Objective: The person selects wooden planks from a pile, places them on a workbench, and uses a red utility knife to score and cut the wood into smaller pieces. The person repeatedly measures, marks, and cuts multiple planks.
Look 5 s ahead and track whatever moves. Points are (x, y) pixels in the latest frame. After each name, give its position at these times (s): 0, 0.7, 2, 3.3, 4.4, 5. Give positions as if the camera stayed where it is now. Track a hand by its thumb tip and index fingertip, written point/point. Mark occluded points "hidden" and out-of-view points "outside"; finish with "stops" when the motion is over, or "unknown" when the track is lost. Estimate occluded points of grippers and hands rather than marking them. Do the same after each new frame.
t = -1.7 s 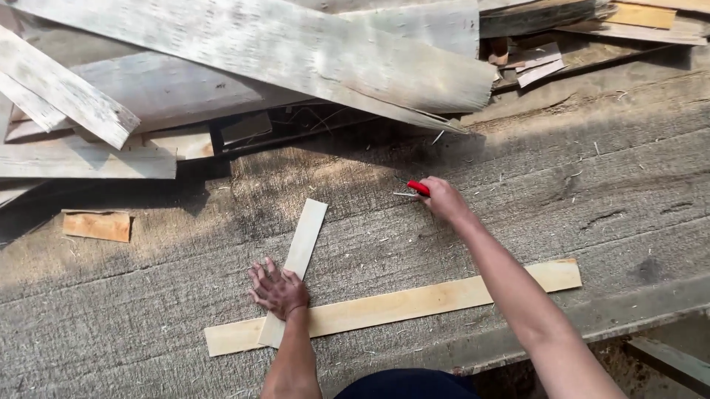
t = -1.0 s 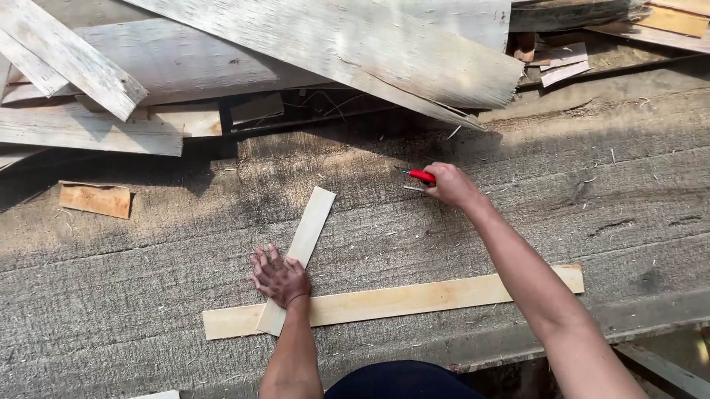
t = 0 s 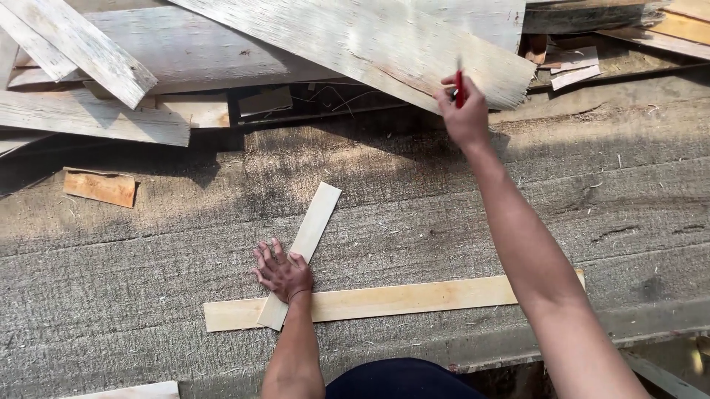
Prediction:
red utility knife: (459, 88) (361, 128) (229, 203) (540, 348) (530, 344) (426, 371)
short pale wood strip: (300, 255) (300, 255) (229, 267) stops
long whitish wood strip: (72, 115) (72, 115) (80, 128) (347, 329) (463, 315) (473, 314)
left hand: (291, 254)/(274, 238) (299, 252)/(272, 239) (215, 270)/(222, 270) (385, 387)/(382, 343) (287, 369)/(250, 373) (309, 376)/(271, 373)
right hand: (436, 92)/(438, 88) (350, 137)/(354, 144) (210, 203)/(218, 196) (524, 335)/(524, 335) (512, 356)/(525, 336) (431, 391)/(420, 357)

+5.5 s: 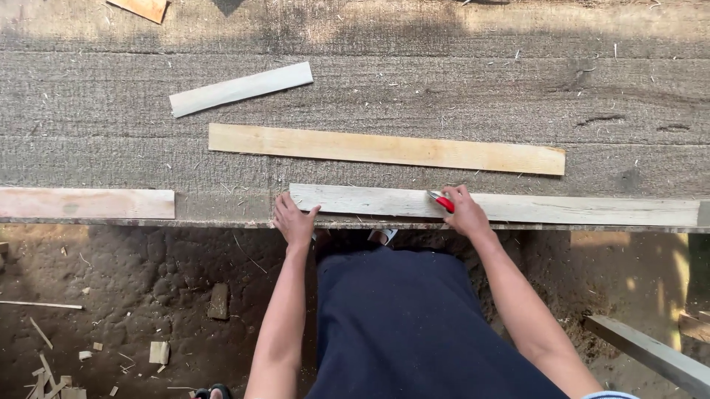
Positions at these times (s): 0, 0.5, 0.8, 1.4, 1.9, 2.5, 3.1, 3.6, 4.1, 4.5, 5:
red utility knife: (443, 202) (493, 209) (507, 212) (481, 208) (477, 206) (509, 207) (515, 207) (512, 203) (513, 203) (506, 184) (455, 152)
long whitish wood strip: (494, 207) (538, 212) (550, 213) stops
left hand: (319, 208)/(288, 193) (342, 214)/(325, 196) (350, 218)/(339, 201) (356, 222)/(353, 206) (357, 222)/(351, 200) (356, 226)/(350, 201) (357, 223)/(349, 201) (358, 224)/(350, 199) (358, 223)/(350, 199) (353, 216)/(347, 201) (312, 231)/(316, 228)
right hand: (447, 222)/(442, 194) (495, 230)/(491, 199) (506, 231)/(506, 202) (472, 223)/(476, 201) (467, 222)/(475, 200) (489, 214)/(501, 213) (495, 217)/(505, 216) (495, 214)/(505, 202) (497, 214)/(506, 205) (489, 191)/(491, 190) (448, 173)/(452, 145)

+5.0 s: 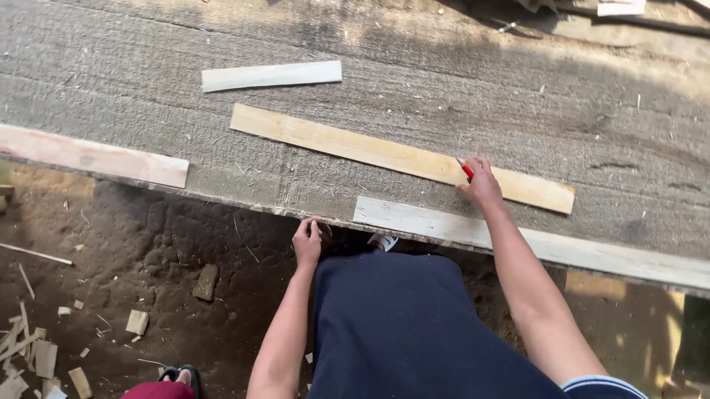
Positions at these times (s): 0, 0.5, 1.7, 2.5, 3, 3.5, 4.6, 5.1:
red utility knife: (467, 171) (455, 176) (326, 163) (287, 48) outside outside (298, 122) (297, 136)
long yellow wood strip: (399, 157) (392, 159) (261, 134) (242, 121) (245, 123) (245, 123) (245, 123) (239, 121)
curled orange-stained wood strip: hidden hidden hidden outside outside outside (114, 43) outside
left hand: (313, 223)/(319, 221) (301, 222)/(306, 219) (252, 144)/(253, 141) (180, 77)/(176, 71) (196, 80)/(182, 62) (196, 80)/(184, 65) (153, 70)/(148, 64) (169, 80)/(163, 69)
right hand: (456, 190)/(465, 163) (441, 197)/(451, 166) (315, 183)/(321, 151) (276, 55)/(282, 56) outside outside (275, 134)/(297, 110) (291, 155)/(294, 123)

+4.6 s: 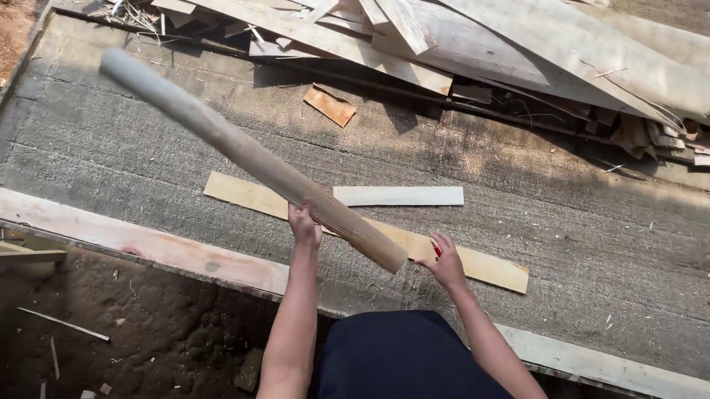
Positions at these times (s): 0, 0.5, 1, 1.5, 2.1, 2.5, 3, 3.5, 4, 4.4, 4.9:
red utility knife: (436, 250) (429, 260) (509, 250) (502, 236) (441, 263) (464, 297) (474, 303) (491, 298) (484, 308) (481, 324) (477, 324)
long yellow wood strip: (366, 233) (374, 243) (445, 201) (554, 252) stops
curled orange-stained wood strip: (253, 158) (302, 124) (337, 137) (339, 178) (401, 229) (432, 279) (450, 291) (452, 302) (468, 308) (466, 324) (461, 326)
left hand: (305, 196)/(299, 188) (333, 213)/(329, 203) (354, 233)/(353, 224) (414, 257)/(405, 247) (368, 258)/(363, 253) (273, 246)/(281, 236) (307, 254)/(303, 243) (310, 264)/(308, 256) (316, 273)/(314, 263) (320, 289)/(314, 283) (317, 290)/(311, 285)
right hand: (414, 261)/(432, 236) (423, 279)/(426, 247) (486, 262)/(506, 235) (478, 244)/(488, 229) (426, 282)/(435, 249) (457, 313)/(459, 277) (473, 320)/(471, 284) (488, 304)/(488, 300) (478, 334)/(480, 302) (477, 349)/(476, 317) (471, 349)/(471, 318)

